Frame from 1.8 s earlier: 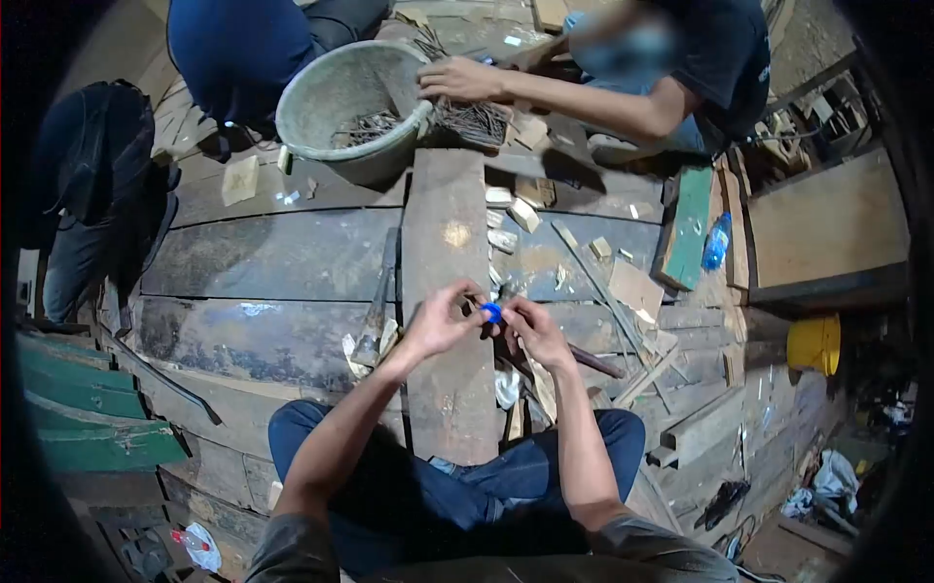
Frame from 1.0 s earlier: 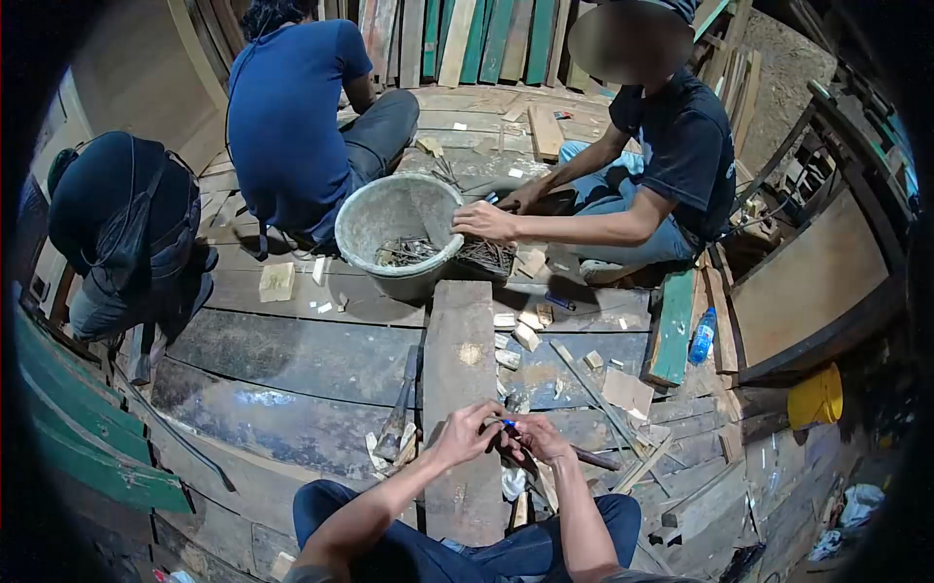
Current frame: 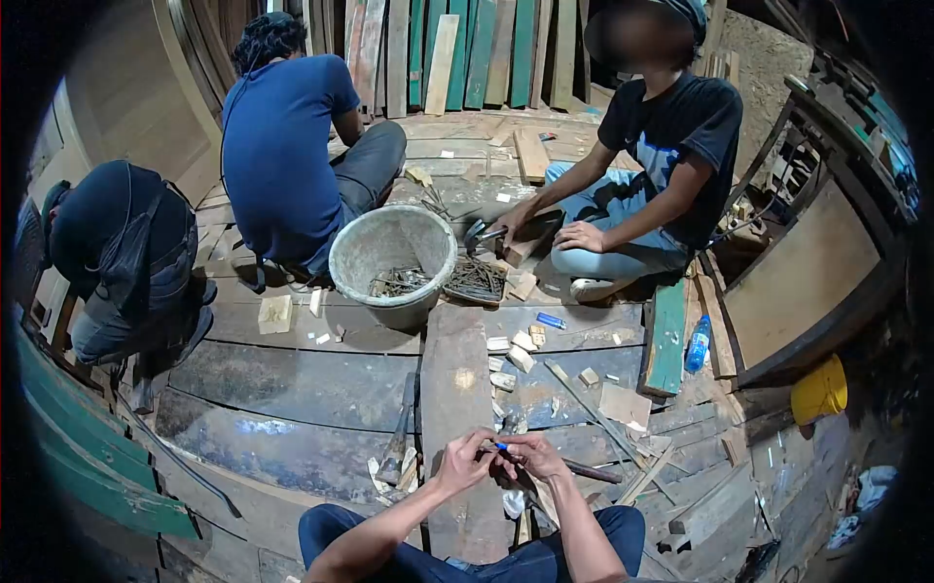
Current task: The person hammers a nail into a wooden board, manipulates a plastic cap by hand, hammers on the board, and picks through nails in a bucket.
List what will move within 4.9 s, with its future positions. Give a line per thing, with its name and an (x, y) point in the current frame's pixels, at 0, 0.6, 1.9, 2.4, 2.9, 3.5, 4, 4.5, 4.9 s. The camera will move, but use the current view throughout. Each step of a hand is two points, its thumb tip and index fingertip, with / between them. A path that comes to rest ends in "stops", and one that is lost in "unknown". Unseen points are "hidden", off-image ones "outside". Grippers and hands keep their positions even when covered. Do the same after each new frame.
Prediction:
blue plastic cap: (502, 446) (499, 447) (509, 447) (504, 439) (500, 443) (500, 440) (500, 443) (526, 486) (495, 524)
bent rusty nail: hidden hidden hidden hidden hidden hidden hidden (476, 467) (475, 496)
left hand: (493, 450)/(494, 438) (493, 451)/(493, 437) (503, 443)/(501, 447) (494, 436)/(498, 439) (493, 442)/(495, 436) (493, 438)/(494, 433) (492, 440)/(492, 431) (487, 475)/(478, 463) (485, 537)/(496, 519)
right hand: (506, 446)/(495, 446) (504, 448)/(495, 448) (498, 448)/(504, 445) (498, 445)/(504, 439) (494, 447)/(504, 443) (492, 446)/(506, 447) (493, 444)/(501, 445) (518, 495)/(533, 489) (488, 534)/(493, 528)

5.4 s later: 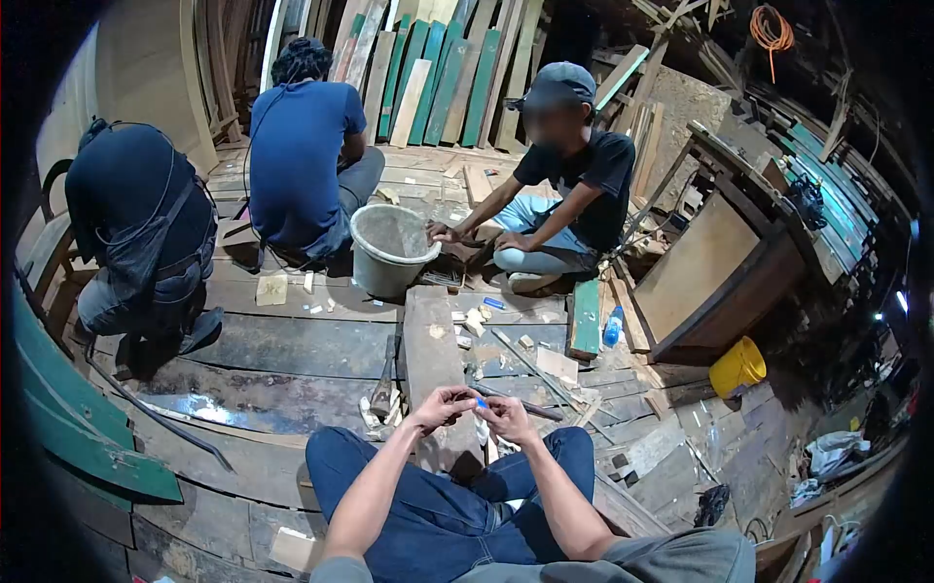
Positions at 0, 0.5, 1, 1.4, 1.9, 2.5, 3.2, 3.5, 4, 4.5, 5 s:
blue plastic cap: (482, 404) (485, 407) (482, 406) (479, 406) (478, 406) (470, 396) (479, 412) (473, 417) (475, 420) (465, 424) (477, 432)
left hand: (477, 403)/(480, 401) (482, 407)/(483, 407) (478, 407)/(479, 403) (475, 406)/(477, 403) (475, 410)/(478, 404) (465, 399)/(469, 395) (476, 412)/(474, 412) (470, 419)/(471, 418) (475, 418)/(474, 418) (462, 423)/(459, 425) (477, 428)/(474, 427)
right hand: (476, 408)/(485, 421) (482, 411)/(487, 424) (477, 412)/(480, 418) (473, 412)/(480, 420) (474, 412)/(475, 421) (464, 404)/(471, 410) (478, 415)/(478, 422) (475, 420)/(476, 426) (473, 423)/(471, 427) (467, 425)/(472, 432) (480, 428)/(481, 436)

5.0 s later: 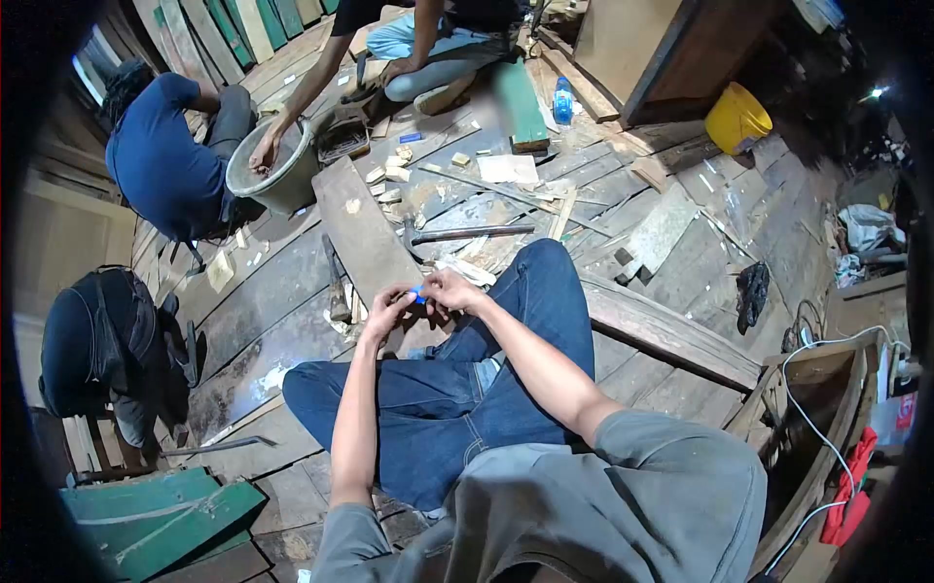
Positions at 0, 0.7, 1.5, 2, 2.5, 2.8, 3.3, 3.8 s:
blue plastic cap: (419, 297) (422, 294) (726, 156) hidden hidden hidden hidden hidden
bent rusty nail: hidden hidden (379, 269) (353, 272) (376, 277) (390, 279) (421, 291) (419, 286)
left hand: (414, 295)/(417, 292) (420, 298)/(418, 291) (381, 268)/(387, 267) (339, 268)/(357, 263) (362, 276)/(372, 269) (390, 283)/(395, 272) (410, 293)/(412, 290) (411, 292)/(411, 292)
right hand: (421, 291)/(427, 299) (422, 293)/(429, 298) (702, 171)/(687, 156) (486, 213)/(478, 212) (474, 217)/(470, 226) (444, 247)/(444, 254) (427, 286)/(429, 293) (430, 281)/(429, 284)

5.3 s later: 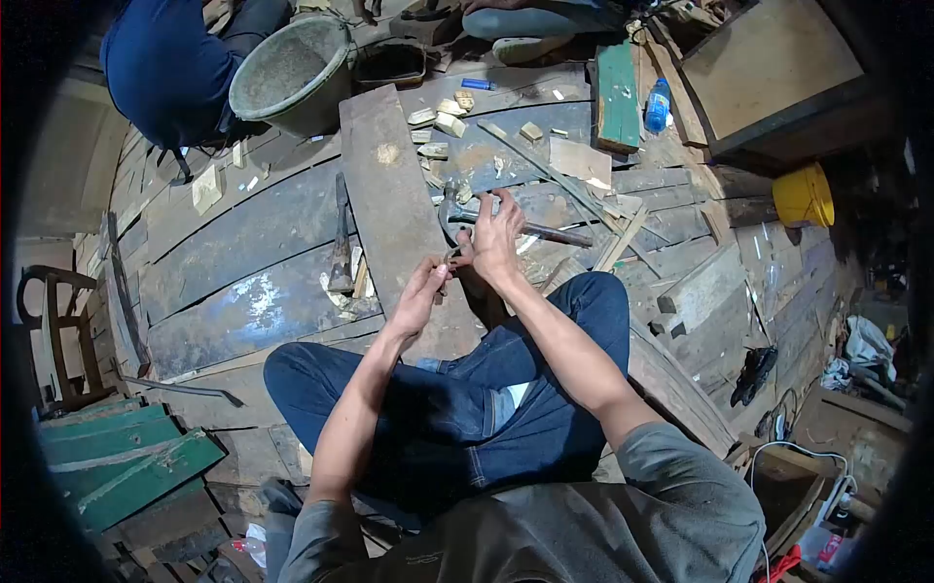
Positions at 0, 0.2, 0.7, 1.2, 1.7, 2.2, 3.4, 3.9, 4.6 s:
bent rusty nail: (450, 258) (450, 257) (446, 254) (453, 258) (453, 257) (406, 231) (378, 206) (382, 202) (384, 212)
claw hammer: (520, 227) (520, 227) (520, 227) (520, 227) (520, 227) (513, 227) (519, 221) (520, 218) (511, 209)
left hand: (442, 267)/(453, 270) (443, 268)/(451, 272) (440, 263)/(449, 267) (448, 268)/(455, 273) (448, 266)/(451, 275) (408, 241)/(409, 243) (364, 221)/(363, 215) (365, 215)/(365, 212) (368, 234)/(363, 216)
right hand: (466, 234)/(483, 194) (467, 234)/(483, 195) (468, 234)/(484, 194) (467, 235)/(485, 198) (470, 235)/(486, 196) (496, 217)/(510, 190) (516, 220)/(522, 212) (514, 216)/(518, 205) (515, 213)/(521, 204)

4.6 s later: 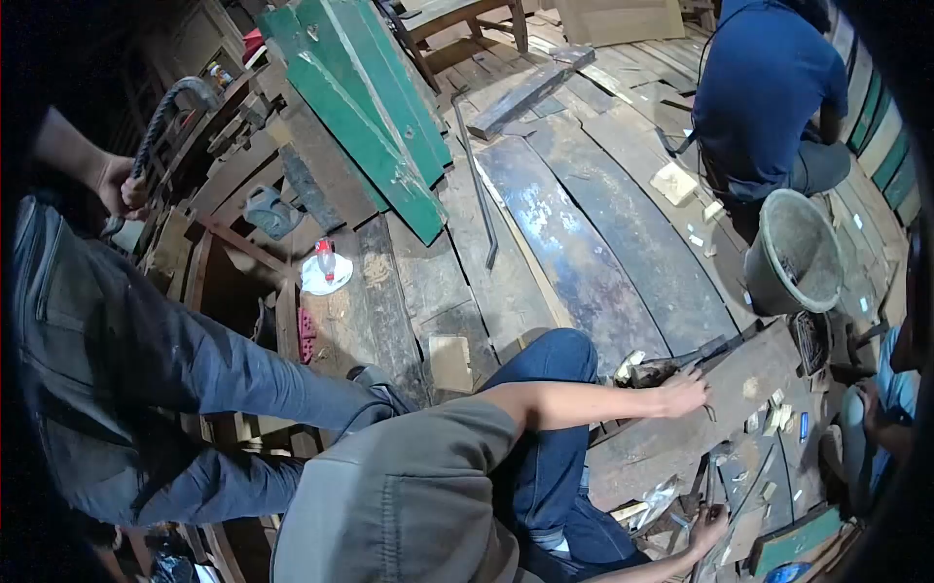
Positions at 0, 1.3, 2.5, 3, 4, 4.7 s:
bent rusty nail: (709, 411) (625, 429) (674, 442) (669, 441) stops
claw hammer: (706, 498) (701, 507) (694, 554) (653, 509) (645, 511) (636, 501)
left hand: (690, 401)/(704, 391) (618, 434)/(621, 423) (660, 433)/(662, 430) (657, 431)/(664, 427) (657, 436)/(664, 432) (656, 437)/(659, 436)
right hand: (707, 508)/(713, 511) (702, 510)/(720, 509) (684, 541)/(659, 550) (632, 516)/(626, 524) (630, 514)/(624, 521) (622, 507)/(613, 520)

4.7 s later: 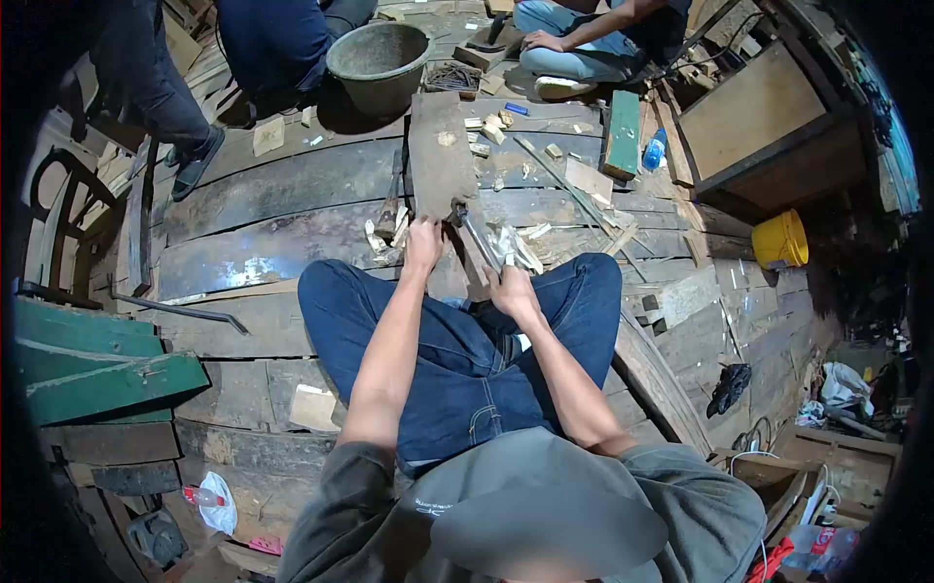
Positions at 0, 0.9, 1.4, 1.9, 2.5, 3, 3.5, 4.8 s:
claw hammer: (485, 251) (501, 248) (496, 258) (504, 259) (508, 260) (509, 261) (509, 261) (523, 267)
right hand: (487, 265)/(503, 280) (504, 263)/(513, 279) (499, 271)/(504, 279) (505, 272)/(516, 285) (508, 273)/(519, 291) (508, 271)/(519, 292) (506, 272)/(518, 294) (519, 268)/(524, 291)

